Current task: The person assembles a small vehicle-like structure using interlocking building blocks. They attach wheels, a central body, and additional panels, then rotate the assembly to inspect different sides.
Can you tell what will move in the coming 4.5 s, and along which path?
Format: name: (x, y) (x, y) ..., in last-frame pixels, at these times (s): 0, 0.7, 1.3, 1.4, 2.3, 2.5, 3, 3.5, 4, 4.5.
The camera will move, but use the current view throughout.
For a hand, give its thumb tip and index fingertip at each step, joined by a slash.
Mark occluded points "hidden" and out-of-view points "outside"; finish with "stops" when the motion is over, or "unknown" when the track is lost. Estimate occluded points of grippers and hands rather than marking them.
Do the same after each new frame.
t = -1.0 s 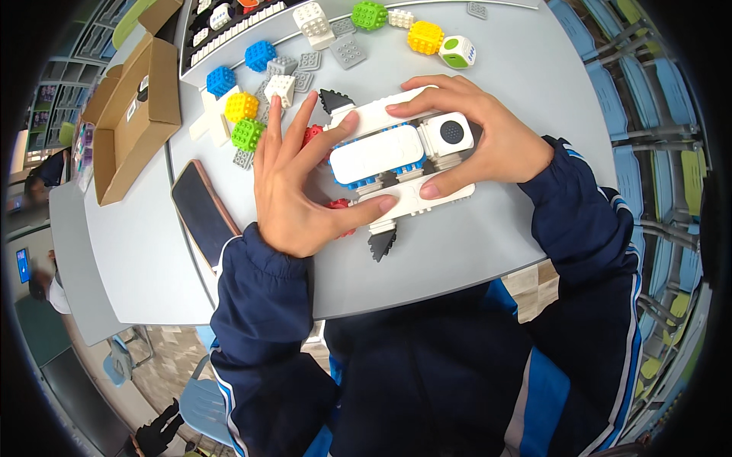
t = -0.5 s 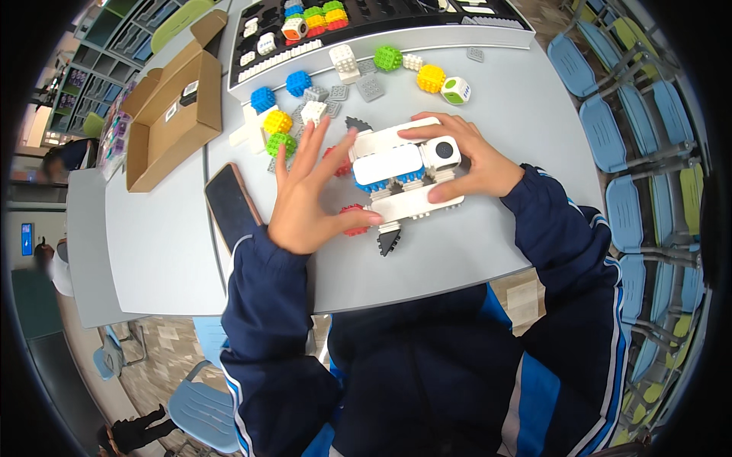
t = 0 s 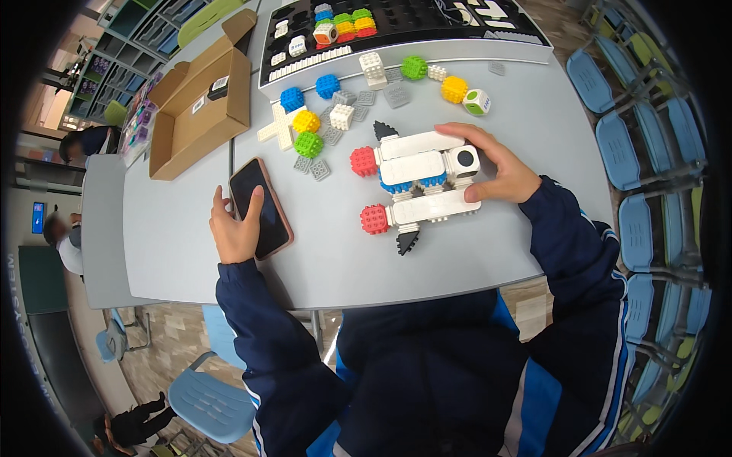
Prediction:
white building-block vehicle with red ends: (423, 175) (421, 177) (422, 178) (426, 177) (397, 189) (391, 192) stops
small gray studded block: (396, 95) (396, 95) (396, 95) (396, 95) (396, 95) (396, 95) (406, 89) (468, 143) (461, 145) (459, 144)
left hand: (264, 193)/(221, 190) (270, 186)/(229, 166) (369, 205)/(379, 171) (382, 206)/(396, 174) (362, 196)/(357, 198) (354, 194)/(347, 201) (347, 190)/(342, 200) (337, 190)/(329, 205) (338, 191)/(335, 197) (312, 167)/(312, 155)
right hand: (465, 203)/(443, 129) (465, 205)/(443, 125) (461, 209)/(450, 150) (450, 213)/(436, 167) (479, 154)/(476, 127) (470, 143)/(461, 126) (397, 107)/(389, 94) (465, 158)/(458, 132) (464, 161)/(446, 138) (469, 157)/(452, 137)

